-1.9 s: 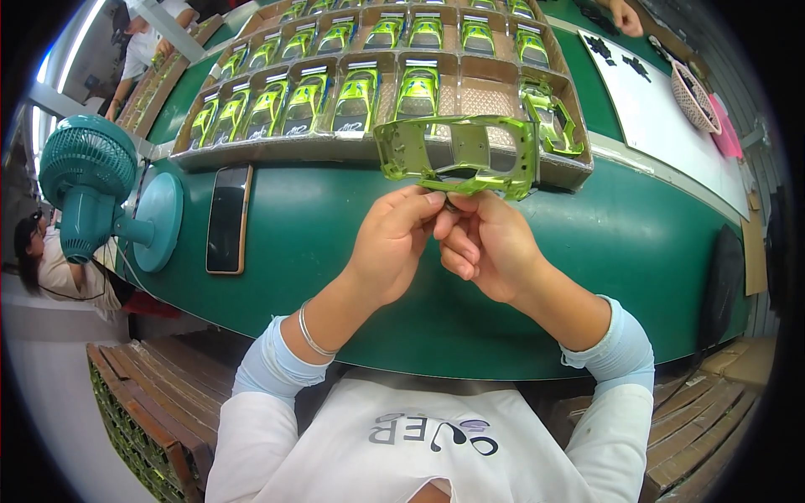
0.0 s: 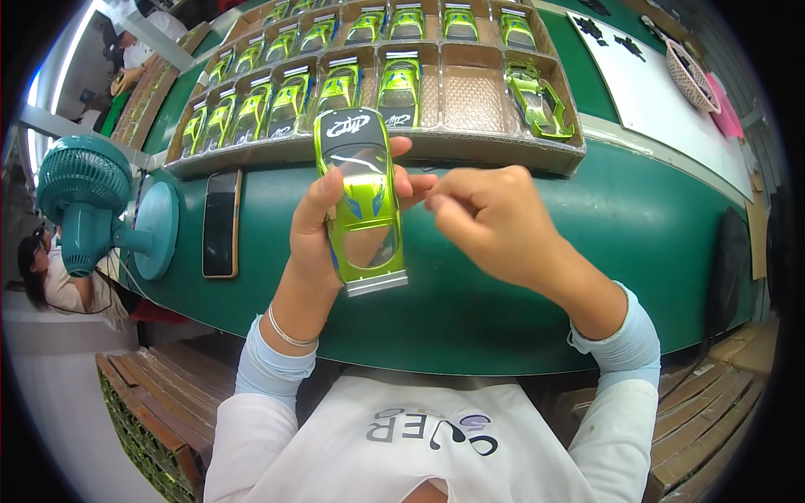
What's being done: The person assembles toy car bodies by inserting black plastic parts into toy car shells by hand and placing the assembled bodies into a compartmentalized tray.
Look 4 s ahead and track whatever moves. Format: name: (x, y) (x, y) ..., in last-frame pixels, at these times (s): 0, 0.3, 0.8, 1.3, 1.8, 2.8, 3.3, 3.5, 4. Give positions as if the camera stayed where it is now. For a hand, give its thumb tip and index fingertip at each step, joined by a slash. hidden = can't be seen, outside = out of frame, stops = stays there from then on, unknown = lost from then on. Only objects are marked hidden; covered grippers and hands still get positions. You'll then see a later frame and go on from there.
green toy car shell: (360, 199) (354, 189) (357, 187) (387, 171) (391, 173) (348, 156) stops
black plastic part: hidden (488, 223) (488, 223) (493, 205) (499, 179) (422, 241) stops
black plastic part: hidden hidden hidden hidden hidden (473, 198) (454, 279) (452, 272) (447, 257)
left hand: (318, 163)/(401, 145) (304, 134)/(395, 135) (288, 140)/(357, 134) (307, 139)/(385, 123) (327, 146)/(384, 127) (300, 140)/(336, 123) stops
right hand: (441, 206)/(451, 214) (498, 150)/(495, 156) (499, 198)/(501, 189) (485, 233)/(497, 223) (498, 193)/(476, 168) (466, 219)/(470, 206) (460, 280)/(439, 280) (470, 271)/(449, 273) (468, 269)/(433, 245)

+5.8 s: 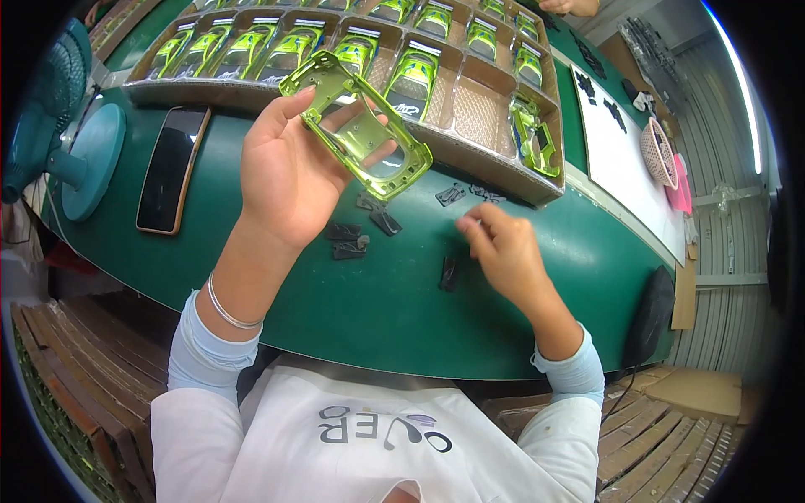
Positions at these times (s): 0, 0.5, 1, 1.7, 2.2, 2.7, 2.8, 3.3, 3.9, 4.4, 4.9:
black plastic part: (449, 272) (429, 259) (414, 268) stops
black plastic part: (450, 195) (450, 195) (446, 204) (451, 242) (451, 242) (428, 237) (423, 248) stops
black plastic part: hidden hidden hidden (492, 198) (456, 225) (443, 238) (436, 233) (442, 238) stops
black plastic part: hidden hidden hidden hidden hidden hidden hidden (449, 212) (455, 225) (486, 237) (478, 230)
right hand: (459, 230)/(469, 227) (445, 273)/(441, 256) (448, 217)/(457, 206) (502, 208)/(498, 195) (466, 236)/(469, 224) (444, 247)/(444, 228) (451, 237)/(449, 220) (485, 227)/(463, 205) (471, 229)/(463, 212) (498, 227)/(489, 223) (485, 235)/(487, 224)

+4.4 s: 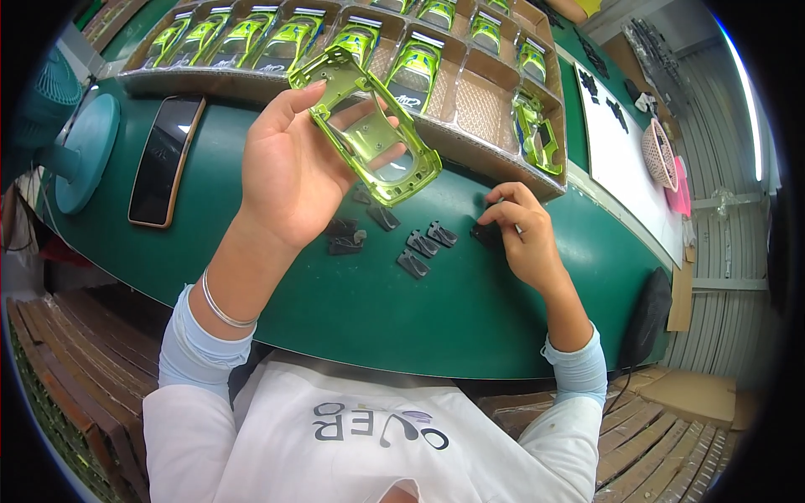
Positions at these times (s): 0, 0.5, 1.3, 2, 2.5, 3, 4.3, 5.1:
green toy car shell: (365, 126) (364, 123) (439, 170) (427, 171) (440, 183) (442, 184) (417, 177) (419, 186)
black plastic part: (485, 234) (478, 227) (467, 169) (441, 148) (446, 156) (447, 155) hidden (460, 169)
left hand: (316, 83)/(363, 80) (315, 80)/(359, 78) (454, 237)/(445, 144) (462, 238)/(447, 155) (459, 250)/(451, 158) (458, 248)/(455, 158) (394, 149)/(417, 135) (400, 165)/(414, 144)
right hand: (499, 224)/(490, 220) (485, 232)/(487, 221) (484, 183)/(492, 171) (457, 169)/(464, 165) (459, 170)/(475, 165) (454, 174)/(465, 168) (450, 166)/(426, 184) (456, 190)/(481, 202)

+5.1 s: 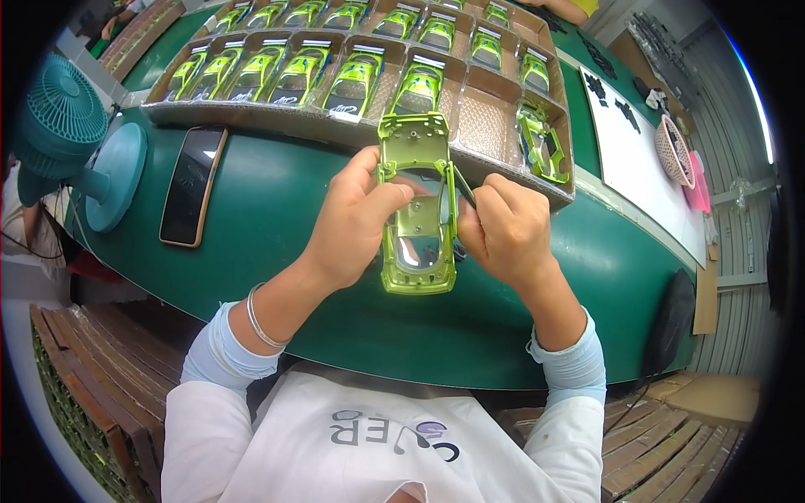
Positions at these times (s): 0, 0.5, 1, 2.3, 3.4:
green toy car shell: (416, 204) (408, 197) (394, 208) (489, 117) (485, 118)
green toy car shell: (416, 88) (416, 88) (416, 88) (416, 88) (384, 13)
black plastic part: (453, 252) (453, 252) (453, 252) (453, 252) (480, 212)
left hand: (404, 186)/(418, 165) (402, 182)/(411, 165) (386, 176)/(419, 184) (432, 103)/(451, 92) (412, 78)/(406, 23)
right hand: (461, 206)/(485, 216) (454, 200)/(476, 213) (447, 200)/(467, 189) (513, 125)/(515, 131) (480, 220)/(481, 216)

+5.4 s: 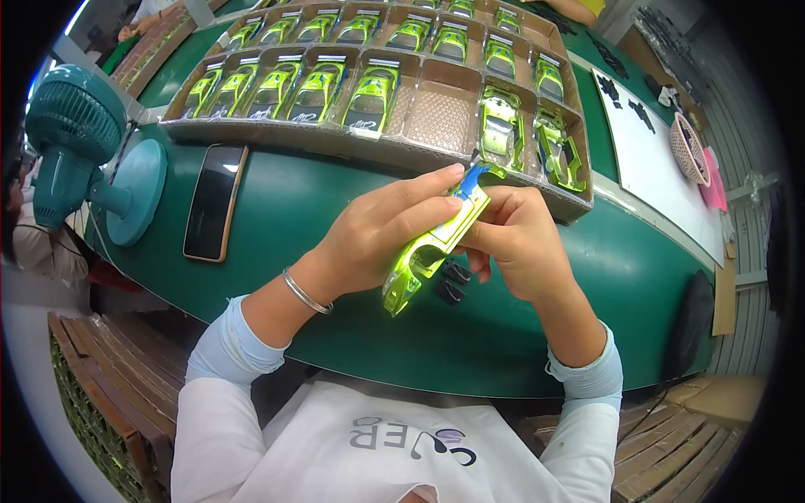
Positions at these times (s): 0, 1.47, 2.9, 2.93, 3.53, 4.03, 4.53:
green toy car shell: (436, 239) (409, 235) (446, 184) (446, 183) (449, 179) (443, 173) (441, 171)
black plastic part: hidden hidden hidden hidden hidden (473, 200) (484, 187)
left hand: (437, 234)/(458, 200) (442, 276)/(439, 185) (459, 260)/(429, 151) (457, 255)/(427, 147) (441, 236)/(426, 141) (428, 228)/(424, 133) (359, 170)/(389, 131)
right hand: (453, 227)/(450, 230) (440, 280)/(430, 260) (454, 210)/(429, 208) (455, 204)/(428, 204) (453, 217)/(448, 176) (465, 210)/(471, 213) (465, 192)/(467, 223)

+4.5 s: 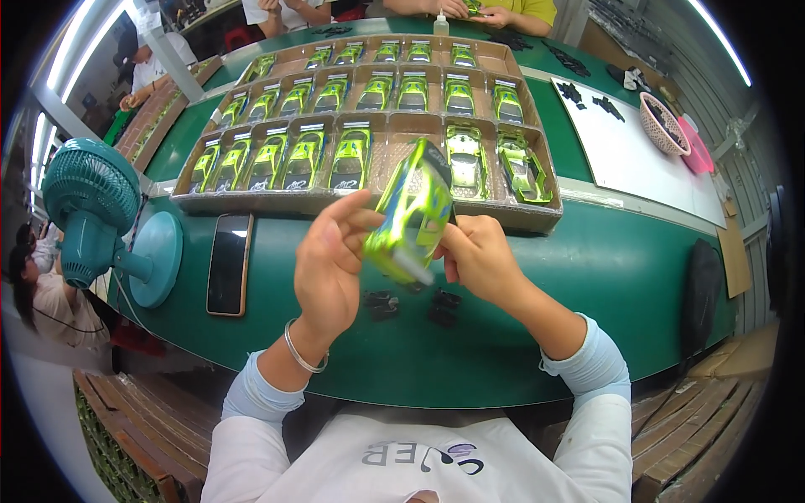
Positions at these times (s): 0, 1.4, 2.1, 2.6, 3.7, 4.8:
green toy car shell: (411, 214) (377, 232) (395, 246) (395, 250) (364, 216) (380, 238)
black plastic part: (450, 220) hidden hidden hidden (443, 260) (452, 222)
left hand: (339, 226)/(361, 189) (413, 241)/(420, 250) (427, 262)/(426, 266) (379, 241)/(436, 231) (354, 211)/(385, 196) (389, 234)/(403, 206)
right hand: (436, 228)/(446, 254) (420, 240)/(433, 260) (425, 247)/(420, 265) (434, 238)/(448, 245) (459, 270)/(445, 253) (456, 229)/(460, 214)

